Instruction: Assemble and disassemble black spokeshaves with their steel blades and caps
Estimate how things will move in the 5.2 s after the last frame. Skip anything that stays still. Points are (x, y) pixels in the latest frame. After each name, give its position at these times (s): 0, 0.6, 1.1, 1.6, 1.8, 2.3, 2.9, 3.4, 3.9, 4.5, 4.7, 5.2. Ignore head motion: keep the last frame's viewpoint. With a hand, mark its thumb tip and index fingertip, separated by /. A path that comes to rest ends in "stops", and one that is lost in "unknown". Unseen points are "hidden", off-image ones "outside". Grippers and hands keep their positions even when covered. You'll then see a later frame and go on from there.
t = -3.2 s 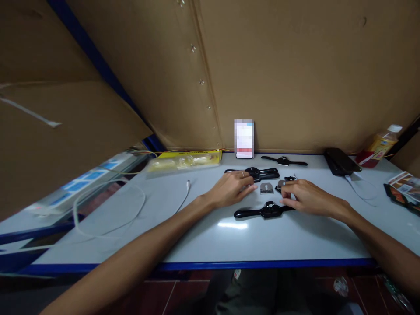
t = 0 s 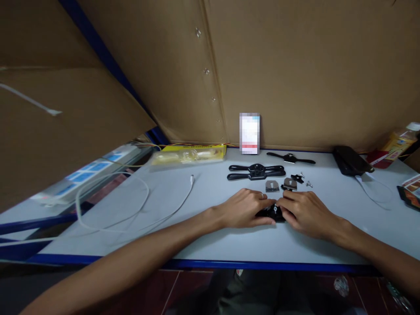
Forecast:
black spokeshave body: (272, 213) (273, 214) (273, 214) (273, 214) (272, 213) (273, 214) (272, 214) (274, 213) (274, 213) (276, 212) (275, 206) (259, 172)
slotted steel blade: hidden hidden hidden hidden hidden hidden hidden hidden (276, 206) (292, 191) (294, 189) hidden
small black spokeshave cap: hidden hidden hidden hidden hidden hidden hidden (275, 208) (277, 203) (293, 186) (295, 184) hidden
left hand: (277, 225)/(270, 209) (277, 227)/(272, 208) (276, 226)/(273, 207) (277, 226)/(271, 208) (276, 225)/(274, 206) (277, 225)/(271, 208) (276, 224)/(268, 210) (276, 230)/(263, 209) (275, 226)/(261, 209) (275, 222)/(257, 211) (273, 215)/(254, 211) (252, 179)/(241, 180)
right hand: (284, 208)/(280, 210) (287, 209)/(280, 210) (287, 211)/(277, 210) (285, 211)/(277, 211) (281, 218)/(281, 222) (280, 208)/(284, 212) (278, 213)/(274, 216) (273, 209)/(276, 208) (274, 201)/(278, 202) (292, 181)/(295, 184) (294, 179)/(296, 182) (290, 186)/(284, 182)

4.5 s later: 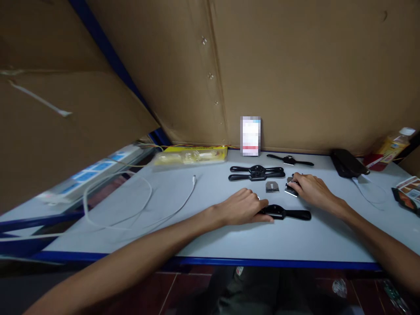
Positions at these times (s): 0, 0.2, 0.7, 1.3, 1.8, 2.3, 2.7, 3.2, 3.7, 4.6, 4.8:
black spokeshave body: (275, 212) (275, 206) (259, 173) (260, 176) stops
black spokeshave body: (289, 160) (289, 160) (289, 160) (289, 160) (289, 160) (289, 160) (289, 160) (289, 160) (302, 164) (307, 162) (284, 193)
small black spokeshave cap: (291, 187) (294, 185) hidden hidden (294, 186) (291, 186) (291, 185) (304, 187) stops
small black spokeshave cap: (289, 159) (289, 159) (289, 159) (289, 159) (289, 159) (289, 159) (289, 159) (289, 159) (302, 163) (307, 161) (284, 192)
left hand: (274, 221)/(256, 211) (272, 215)/(254, 210) (252, 180)/(241, 181) (255, 185)/(245, 182) (254, 185)/(248, 182) (255, 184)/(248, 180) (256, 182)/(254, 182) (260, 190)/(256, 194) (259, 191)/(256, 194) (257, 173)/(254, 178) (249, 161)/(248, 175)
right hand: (291, 182)/(294, 185) (293, 180)/(295, 183) (289, 187)/(283, 183) (296, 192)/(284, 195) (301, 176)/(303, 180) (295, 188)/(293, 188) (293, 186)/(294, 186) (314, 164)/(309, 159) (321, 169)/(314, 165) (316, 170)/(315, 172) (302, 191)/(299, 192)

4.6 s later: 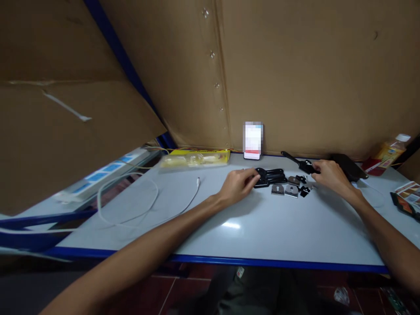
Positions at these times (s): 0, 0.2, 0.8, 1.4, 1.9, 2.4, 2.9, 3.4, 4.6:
black spokeshave body: (306, 166) (285, 195) (280, 211) (277, 214) stops
small black spokeshave cap: (306, 165) (285, 194) (280, 208) (277, 212) stops
left hand: (258, 176)/(256, 181) (251, 165)/(250, 177) (271, 209)/(262, 208) (274, 226)/(261, 212) (277, 224)/(259, 215) (277, 227)/(259, 217) stops
right hand: (316, 174)/(314, 176) (302, 195)/(299, 195) (299, 210)/(288, 208) (287, 212)/(284, 213) (282, 210)/(275, 212) (289, 201)/(279, 207) (285, 209)/(284, 222) (288, 216)/(286, 226) (290, 217)/(282, 224)

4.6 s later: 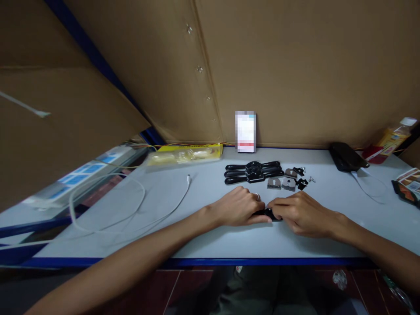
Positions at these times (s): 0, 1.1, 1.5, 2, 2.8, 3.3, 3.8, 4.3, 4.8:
black spokeshave body: (272, 214) (271, 213) (273, 212) (274, 212) (274, 213) (274, 213) (273, 212) (270, 208) (254, 184)
slotted steel blade: hidden hidden (271, 209) (271, 209) (271, 209) (273, 210) (278, 191) (289, 188) (300, 183)
slotted steel blade: (274, 183) (274, 183) (274, 183) (274, 183) (274, 183) (274, 183) (274, 183) (283, 181) hidden
small black spokeshave cap: (271, 211) (271, 210) (275, 209) (275, 205) (287, 185) hidden hidden hidden hidden
left hand: (272, 223)/(254, 213) (272, 221)/(254, 212) (273, 222)/(253, 212) (272, 221)/(255, 212) (272, 222)/(253, 212) (272, 222)/(254, 212) (272, 226)/(253, 212) (267, 220)/(250, 209) (255, 193)/(240, 188)
right hand: (288, 213)/(279, 220) (285, 216)/(278, 224) (286, 213)/(282, 221) (274, 205)/(274, 201) (285, 181)/(289, 186) (276, 198)/(279, 198) (277, 188)/(285, 191) (289, 184)/(291, 187) (300, 178)/(307, 181)

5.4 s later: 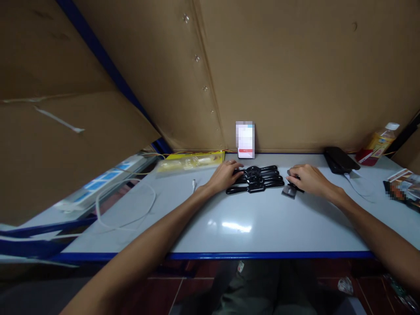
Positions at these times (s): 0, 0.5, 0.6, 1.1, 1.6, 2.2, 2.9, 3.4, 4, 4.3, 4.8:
black spokeshave body: (255, 179) (255, 179) (255, 179) (255, 179) (255, 179) (251, 180) (239, 171) stops
black spokeshave body: (256, 186) (256, 186) (256, 186) (256, 186) (256, 186) (253, 185) (241, 176) stops
black spokeshave body: (253, 169) (247, 169) (247, 169) (273, 190) (274, 206) (274, 207) (274, 207) (274, 207) (275, 209) (275, 208) (275, 212)
black spokeshave body: (253, 174) (253, 174) (253, 174) (253, 174) (253, 174) (250, 175) (239, 167) stops
slotted steel blade: (289, 191) (288, 192) (288, 192) (288, 192) (288, 192) (288, 192) (281, 194) (278, 196) stops
left hand: (242, 171)/(243, 168) (239, 172)/(237, 171) (236, 171)/(238, 170) (256, 190)/(265, 189) (263, 203)/(260, 204) (259, 187)/(269, 180) (246, 178)/(255, 172) (255, 185)/(253, 180) (270, 215)/(257, 210) (269, 215)/(255, 210) (269, 218)/(255, 213)
right hand: (289, 177)/(295, 183) (303, 164)/(306, 170) (305, 164)/(308, 169) (308, 174)/(310, 173) (307, 186)/(306, 178) (306, 184)/(303, 173) (277, 180)/(276, 172) (297, 164)/(298, 168) (277, 187)/(277, 179) (287, 179)/(279, 180) (280, 197)/(279, 198)

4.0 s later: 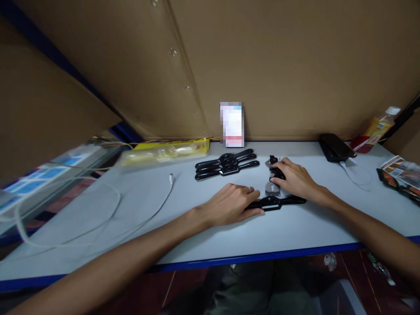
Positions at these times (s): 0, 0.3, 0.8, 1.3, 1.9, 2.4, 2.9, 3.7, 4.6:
slotted steel blade: (272, 188) (272, 188) (272, 188) (272, 188) (273, 187) (273, 181) (274, 181) (269, 198) (270, 201)
right hand: (272, 179)/(272, 169) (283, 169)/(274, 170) (276, 190)/(275, 191) (294, 169)/(292, 169) (273, 192)/(267, 173) (277, 185)/(270, 175) (279, 186)/(272, 179) (271, 198)/(276, 199) (271, 197)/(275, 200)

